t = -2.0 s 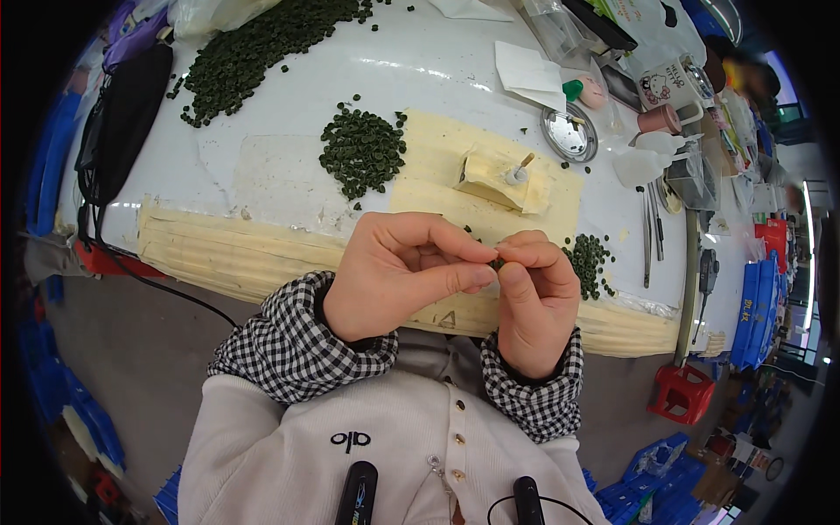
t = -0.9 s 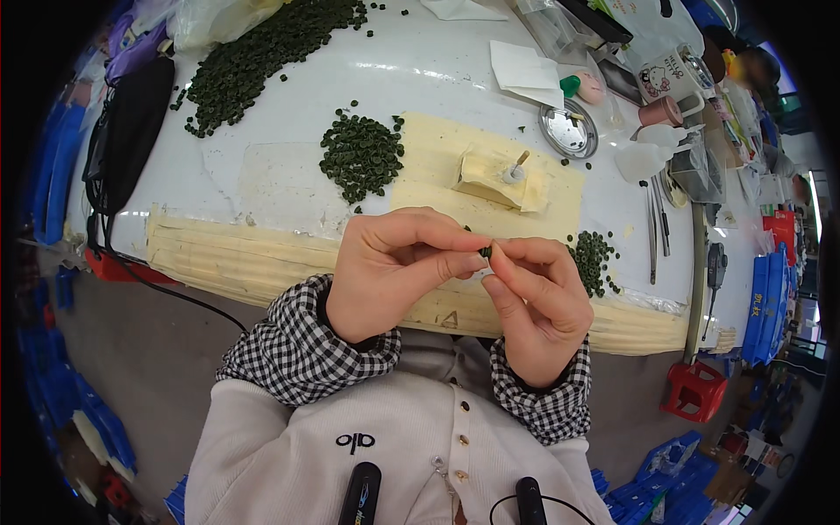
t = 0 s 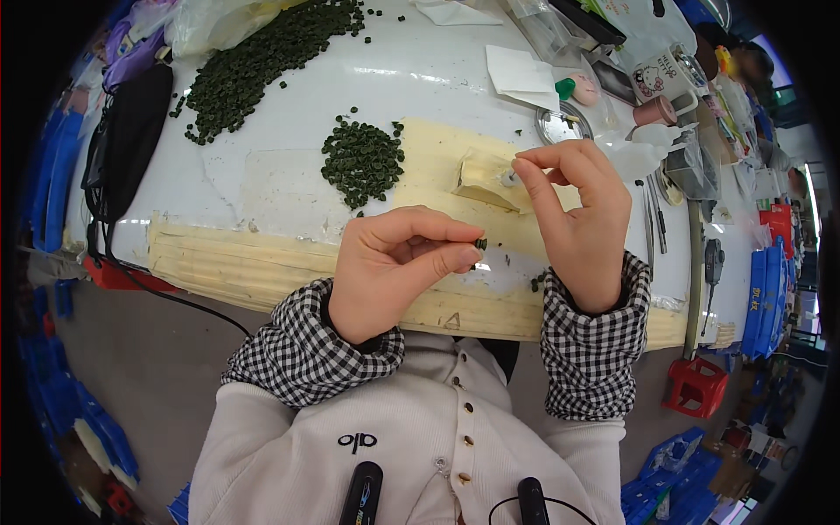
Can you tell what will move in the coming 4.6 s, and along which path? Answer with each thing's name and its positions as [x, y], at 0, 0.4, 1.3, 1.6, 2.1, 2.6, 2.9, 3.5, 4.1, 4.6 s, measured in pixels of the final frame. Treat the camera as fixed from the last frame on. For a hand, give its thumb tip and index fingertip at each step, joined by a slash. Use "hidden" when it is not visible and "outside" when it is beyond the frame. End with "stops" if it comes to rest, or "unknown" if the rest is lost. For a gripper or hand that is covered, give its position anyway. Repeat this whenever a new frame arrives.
thin glue applicator needle with tan handle: [514, 168] [526, 238] [550, 190] [518, 171] stops
left hand: [465, 260]/[475, 235] [467, 262]/[477, 234] [465, 260]/[475, 238] [464, 261]/[475, 234] [458, 250]/[468, 225] [461, 255]/[472, 234] [448, 264]/[464, 247] [390, 196]/[387, 187] [393, 195]/[391, 187] [443, 245]/[460, 221]
right hand: [534, 168]/[543, 159] [540, 227]/[543, 214] [561, 181]/[566, 179] [531, 165]/[544, 162] [497, 272]/[489, 230] [497, 277]/[495, 237] [582, 238]/[587, 234] [543, 247]/[556, 253] [527, 274]/[533, 264] [520, 276]/[526, 263]

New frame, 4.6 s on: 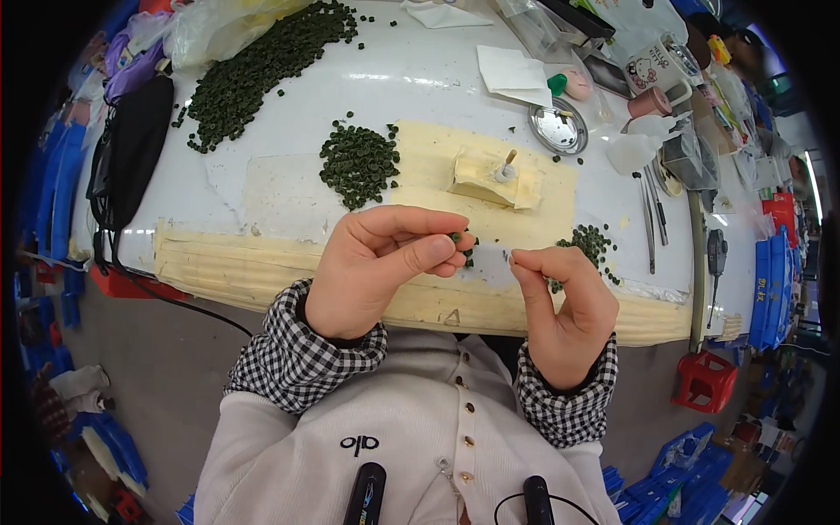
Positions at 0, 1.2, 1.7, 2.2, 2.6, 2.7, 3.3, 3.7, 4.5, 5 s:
thin glue applicator needle with tan handle: [509, 160] [509, 160] [509, 160] [509, 160] [509, 160] [509, 160] [509, 160] [510, 162] [503, 229] [537, 181]
small dark green plastic piece: [455, 238] [481, 261] [475, 250] [472, 242] [472, 246] [472, 247] [466, 237] stops
tiny dark green plastic cap: hidden [486, 258] [479, 250] [477, 243] [476, 245] [476, 247] [470, 237] stops
left hand: [440, 241]/[457, 218] [461, 268]/[471, 250] [459, 261]/[475, 237] [458, 251]/[466, 233] [457, 257]/[464, 239] [456, 257]/[464, 239] [451, 248]/[455, 228] stops
right hand: [518, 270]/[524, 257] [488, 270]/[490, 247] [483, 278]/[479, 247] [483, 280]/[480, 242] [481, 282]/[475, 248] [482, 281]/[474, 249] [536, 213]/[545, 177] [525, 166]/[534, 153] [507, 224]/[509, 211] [551, 174]/[555, 173]

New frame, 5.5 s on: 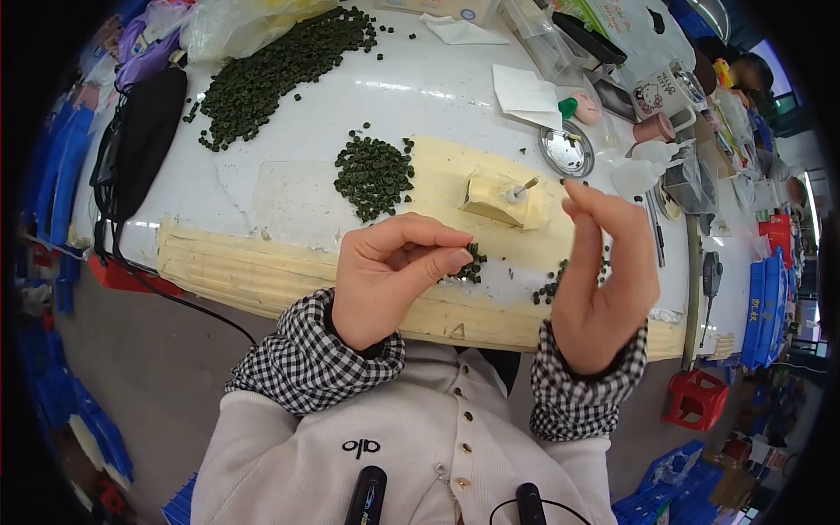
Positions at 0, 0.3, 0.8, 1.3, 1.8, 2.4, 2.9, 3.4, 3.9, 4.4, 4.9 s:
small dark green plastic piece: [471, 248] [473, 247] [479, 248] [477, 249] [477, 252] [458, 267] hidden hidden hidden hidden hidden
tiny dark green plastic cap: [475, 248] [476, 247] [483, 247] [481, 249] [481, 252] [460, 268] hidden hidden hidden hidden hidden
left hand: [463, 262]/[471, 240] [458, 259]/[465, 236] [464, 259]/[471, 237] [462, 264]/[470, 241] [462, 264]/[472, 245] [436, 272]/[446, 260] [400, 220]/[408, 209] [409, 203]/[407, 195] [481, 260]/[492, 250] [480, 257]/[493, 240] [483, 267]/[496, 249]

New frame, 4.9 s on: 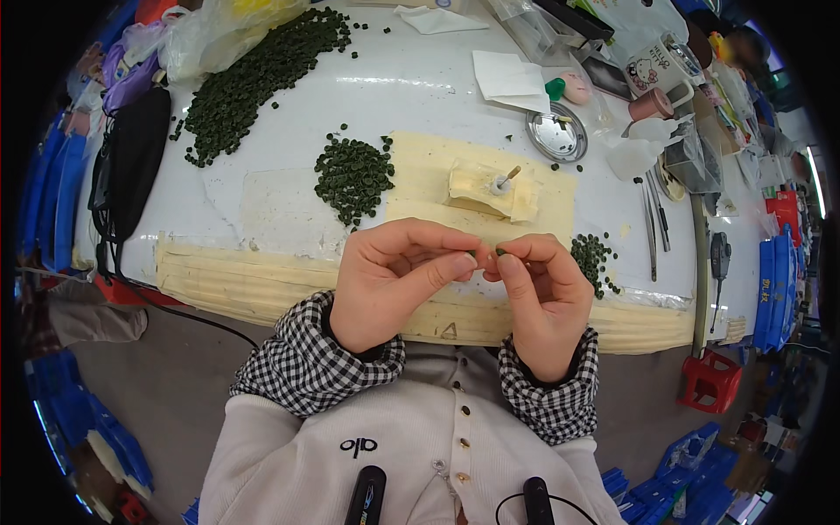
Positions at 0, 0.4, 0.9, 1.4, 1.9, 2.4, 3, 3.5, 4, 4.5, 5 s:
small dark green plastic piece: [472, 255] [473, 257] [476, 260] [480, 264] [471, 252] [470, 248] [475, 249] [471, 249] [474, 250] [475, 258] [483, 273]
tiny dark green plastic cap: [500, 252] [494, 260] [497, 258] [489, 262] [474, 252] [474, 248] [479, 249] [475, 249] [478, 250] [479, 257] [487, 273]
left hand: [460, 264]/[472, 244] [458, 265]/[473, 240] [463, 270]/[479, 246] [464, 269]/[475, 257] [452, 248]/[464, 246] [456, 263]/[466, 241] [459, 267]/[467, 242] [457, 265]/[465, 247] [456, 265]/[466, 246] [460, 273]/[468, 253] [464, 283]/[476, 263]
right hand: [503, 262]/[500, 250] [496, 270]/[507, 253] [496, 266]/[506, 253] [492, 270]/[500, 256] [479, 278]/[483, 250] [481, 281]/[477, 249] [484, 283]/[483, 251] [481, 284]/[475, 249] [481, 284]/[478, 249] [483, 287]/[480, 255] [488, 284]/[497, 268]

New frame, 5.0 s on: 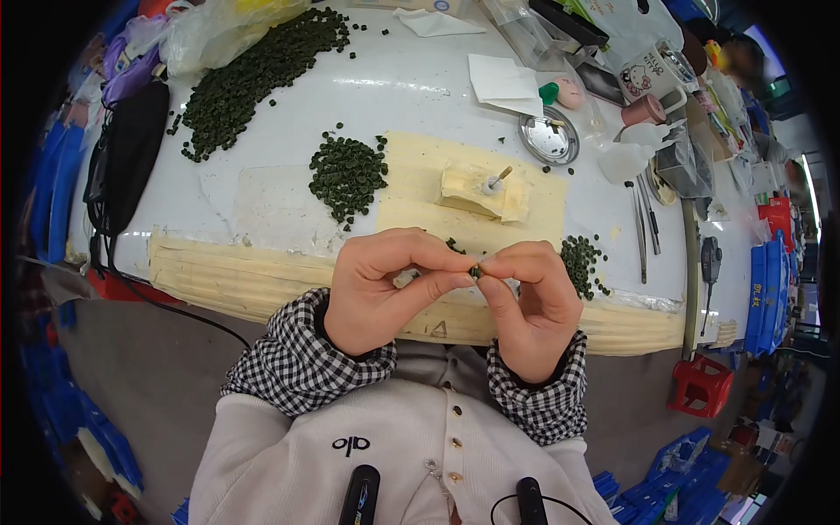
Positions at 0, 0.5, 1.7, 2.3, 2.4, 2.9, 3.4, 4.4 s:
thin glue applicator needle with tan handle: [503, 175] [503, 175] [503, 175] [503, 175] [503, 175] [508, 198] [514, 229] [521, 207]
small dark green plastic piece: [474, 272] [475, 274] [473, 276] [466, 264] [465, 263] [462, 260] stops
tiny dark green plastic cap: [478, 272] [479, 274] [477, 276] [470, 264] [469, 263] [466, 260] stops
left hand: [455, 281]/[466, 262] [456, 282]/[466, 264] [456, 287]/[466, 267] [445, 273]/[451, 259] [444, 272]/[450, 258] [444, 271]/[451, 254] stops
right hand: [478, 283]/[488, 267] [479, 282]/[488, 269] [480, 282]/[488, 269] [537, 209]/[545, 182] [528, 193]/[535, 170] [500, 177]/[512, 165] [525, 214]/[544, 207] [531, 191]/[535, 192]

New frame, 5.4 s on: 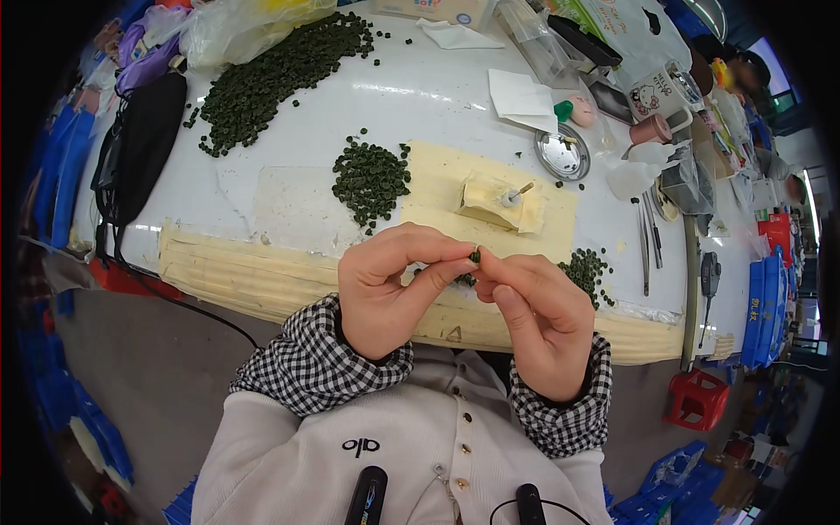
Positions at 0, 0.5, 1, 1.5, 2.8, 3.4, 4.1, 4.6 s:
small dark green plastic piece: [474, 256] [478, 263] [478, 269] [480, 268] [484, 269] [487, 263] [479, 254] [442, 240]
tiny dark green plastic cap: [478, 256] [482, 263] [482, 269] [484, 269] [488, 269] [490, 262] [483, 254] [443, 239]
left hand: [457, 268]/[468, 251] [460, 273]/[472, 256] [461, 279]/[475, 259] [461, 277]/[473, 258] [469, 281]/[477, 259] [473, 276]/[484, 254] [465, 266]/[471, 252] [433, 247]/[437, 231]
right hand: [496, 292]/[483, 254] [497, 295]/[487, 260] [501, 299]/[487, 265] [502, 298]/[489, 263] [506, 296]/[491, 264] [513, 289]/[494, 257] [499, 284]/[489, 252] [540, 264]/[537, 234]

